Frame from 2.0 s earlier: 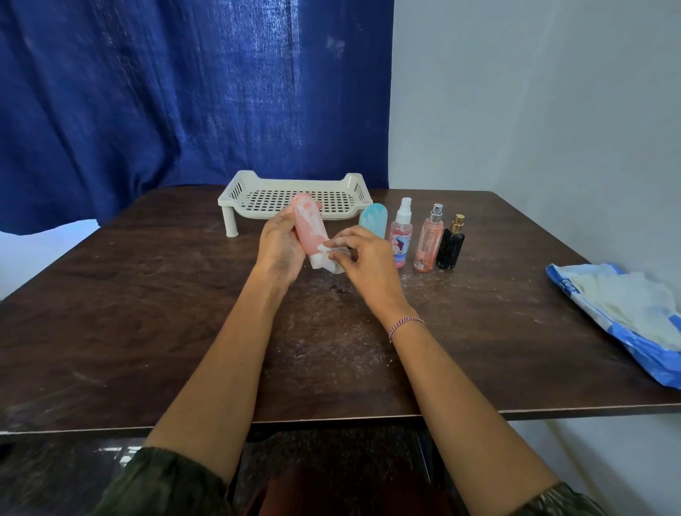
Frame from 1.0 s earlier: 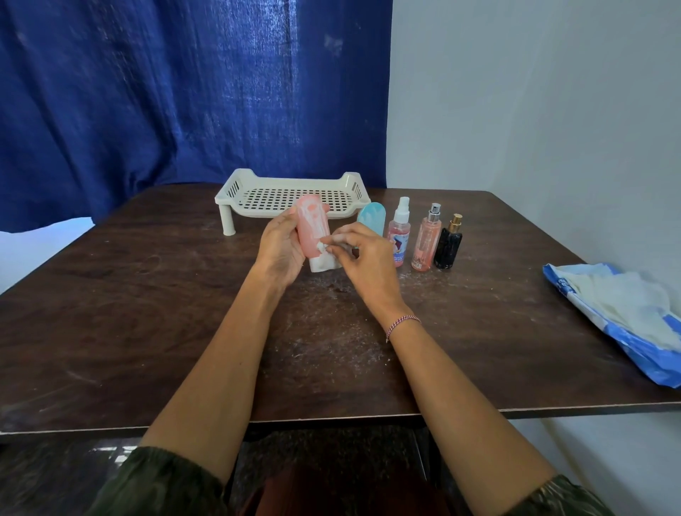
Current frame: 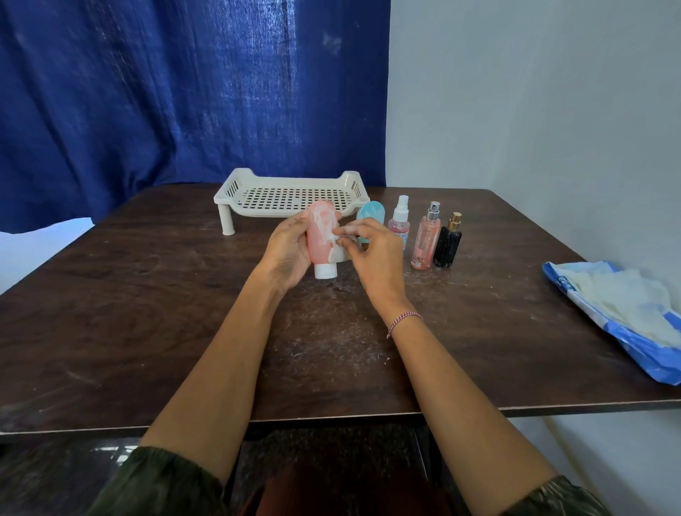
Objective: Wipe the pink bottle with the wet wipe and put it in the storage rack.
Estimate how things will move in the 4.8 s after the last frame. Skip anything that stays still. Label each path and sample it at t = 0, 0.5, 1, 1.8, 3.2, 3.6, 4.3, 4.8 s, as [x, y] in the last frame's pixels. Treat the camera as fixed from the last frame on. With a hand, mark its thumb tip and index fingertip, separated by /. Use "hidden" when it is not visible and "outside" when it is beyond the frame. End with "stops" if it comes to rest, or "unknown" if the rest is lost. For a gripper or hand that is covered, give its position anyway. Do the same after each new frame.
pink squeeze bottle: [322, 237] [326, 239] [324, 238] [333, 248] [332, 247] [319, 232] [320, 249] [308, 235]
white wet wipe: [336, 249] [340, 250] [331, 254] [340, 240] [346, 229] [331, 233] [341, 232] [319, 233]
left hand: [308, 216]/[326, 210] [311, 217]/[327, 211] [310, 217]/[325, 210] [329, 222]/[349, 213] [329, 220]/[348, 213] [303, 207]/[318, 200] [314, 216]/[329, 215] [296, 207]/[307, 205]
right hand: [342, 238]/[341, 224] [342, 237]/[343, 226] [332, 243]/[331, 231] [347, 227]/[350, 215] [356, 215]/[358, 204] [339, 231]/[340, 214] [348, 223]/[351, 208] [321, 239]/[327, 218]

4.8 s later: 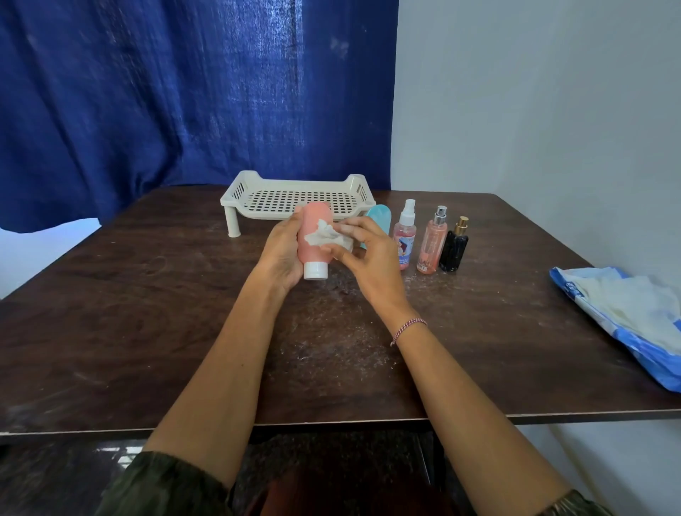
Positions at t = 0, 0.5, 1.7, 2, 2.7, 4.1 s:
pink squeeze bottle: [315, 238] [298, 229] [302, 230] [304, 223] [315, 220] [316, 220]
white wet wipe: [327, 236] [312, 257] [334, 238] [335, 234] [348, 232] [349, 236]
left hand: [303, 210]/[314, 208] [277, 207]/[294, 206] [278, 212]/[282, 207] [284, 206]/[290, 202] [311, 209]/[295, 204] [305, 215]/[302, 204]
right hand: [328, 242]/[334, 221] [324, 256]/[320, 240] [329, 242]/[333, 229] [332, 239]/[338, 225] [345, 232]/[351, 218] [347, 233]/[352, 224]

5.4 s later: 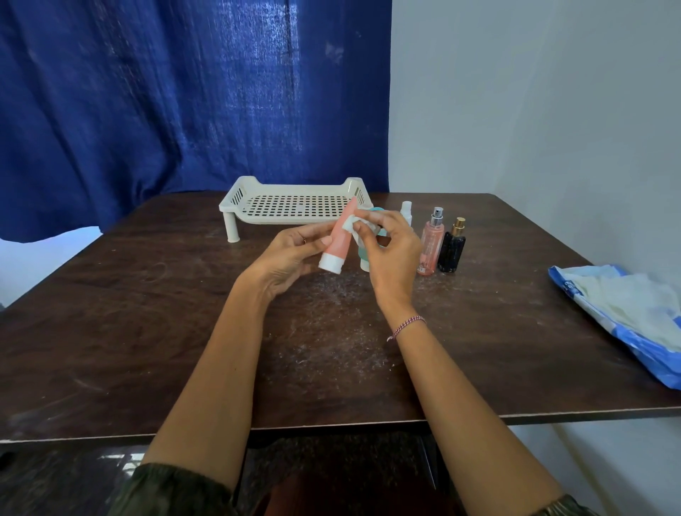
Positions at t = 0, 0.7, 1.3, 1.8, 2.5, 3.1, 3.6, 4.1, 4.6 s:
pink squeeze bottle: [340, 237] [335, 224] [337, 234] [346, 237] [340, 221] [312, 208] [309, 210] [295, 198] [312, 200]
white wet wipe: [353, 227] [338, 238] [357, 222] [373, 213] [357, 222] [344, 235] [331, 234] [320, 280] [314, 286]
left hand: [332, 242]/[340, 226] [339, 252]/[331, 216] [344, 262]/[335, 215] [345, 263]/[340, 224] [334, 241]/[343, 220] [314, 221]/[321, 210] [314, 220]/[326, 215] [305, 215]/[299, 198] [309, 221]/[294, 196]
right hand: [357, 222]/[365, 211] [337, 235]/[343, 222] [366, 218]/[371, 209] [380, 211]/[383, 200] [361, 222]/[367, 210] [343, 232]/[348, 219] [335, 239]/[337, 225] [319, 279]/[316, 264] [335, 222]/[344, 204]

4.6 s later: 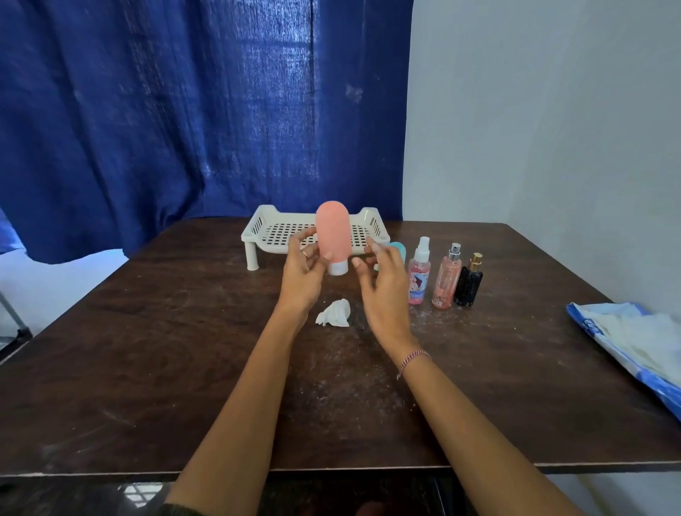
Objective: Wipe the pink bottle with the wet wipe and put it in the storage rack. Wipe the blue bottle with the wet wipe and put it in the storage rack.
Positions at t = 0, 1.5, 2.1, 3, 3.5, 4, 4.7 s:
pink squeeze bottle: [334, 235] [263, 218] stops
blue squeeze bottle: [395, 254] [395, 254] [395, 254] [395, 254] [373, 268] [340, 268] [340, 271]
left hand: [331, 255]/[317, 231] [237, 224]/[248, 213] [239, 212]/[240, 202] [385, 256]/[383, 239] [356, 254]/[364, 238] [329, 258]/[332, 238] [329, 259]/[332, 237]
right hand: [356, 257]/[365, 240] [272, 225]/[277, 217] [293, 217]/[298, 198] [407, 237]/[402, 227] [376, 246]/[371, 233] [353, 253]/[361, 241] [333, 317]/[330, 305]

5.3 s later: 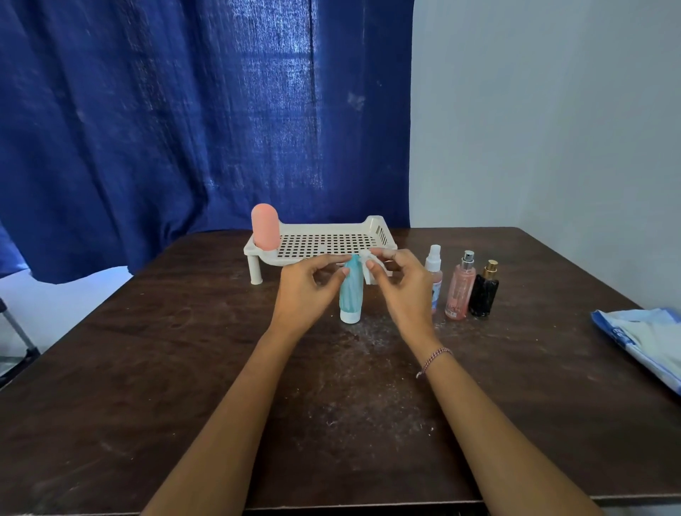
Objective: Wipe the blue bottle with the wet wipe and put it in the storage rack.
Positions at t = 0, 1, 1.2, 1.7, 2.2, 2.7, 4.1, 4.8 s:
blue squeeze bottle: [351, 289] [352, 291] [350, 293] [348, 295] [348, 295] [348, 296] [338, 287] [332, 286]
white wet wipe: [369, 266] [368, 270] [357, 271] [354, 272] [355, 275] [355, 285] [347, 310] [345, 315]
left hand: [345, 267]/[345, 250] [347, 272]/[352, 254] [348, 275]/[355, 254] [339, 265]/[348, 253] [343, 270]/[347, 249] [345, 270]/[345, 250] [334, 261]/[330, 247] [318, 259]/[328, 251]
right hand: [369, 261]/[374, 248] [368, 263]/[374, 250] [359, 268]/[363, 254] [356, 269]/[361, 253] [358, 277]/[360, 262] [357, 283]/[358, 268] [347, 306]/[342, 297] [347, 310]/[341, 299]

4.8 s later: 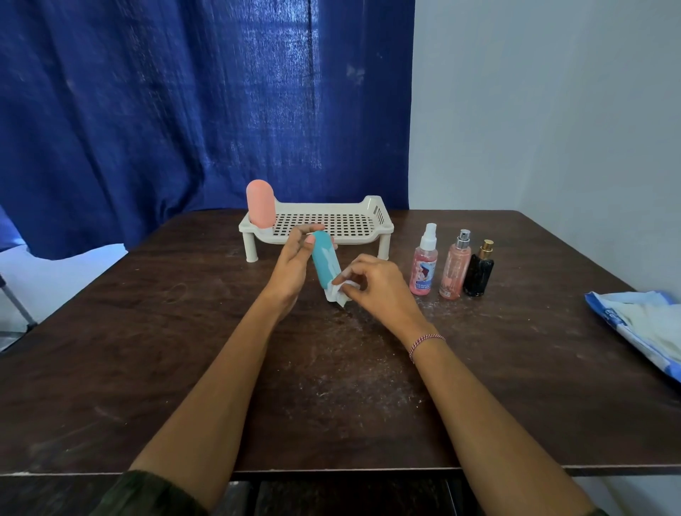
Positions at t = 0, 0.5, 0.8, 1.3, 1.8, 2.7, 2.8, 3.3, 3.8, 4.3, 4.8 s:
white wet wipe: [339, 293] [331, 281] [336, 256] [326, 281] [326, 288] [338, 270] [337, 272] [335, 285] [336, 279] [341, 255] [343, 270]
left hand: [313, 236]/[323, 229] [318, 238]/[333, 234] [326, 241]/[341, 238] [316, 238]/[330, 233] [315, 238]/[331, 235] [317, 237]/[334, 241] [313, 236]/[332, 238] [306, 234]/[321, 234] [309, 235]/[323, 235] [325, 237]/[336, 233] [319, 235]/[326, 228]
right hand: [341, 288]/[335, 277] [336, 275]/[331, 264] [342, 260]/[342, 244] [336, 280]/[331, 267] [333, 282]/[328, 271] [343, 268]/[344, 257] [342, 271]/[342, 260] [341, 281]/[337, 272] [342, 273]/[338, 263] [348, 253]/[352, 239] [347, 267]/[347, 259]

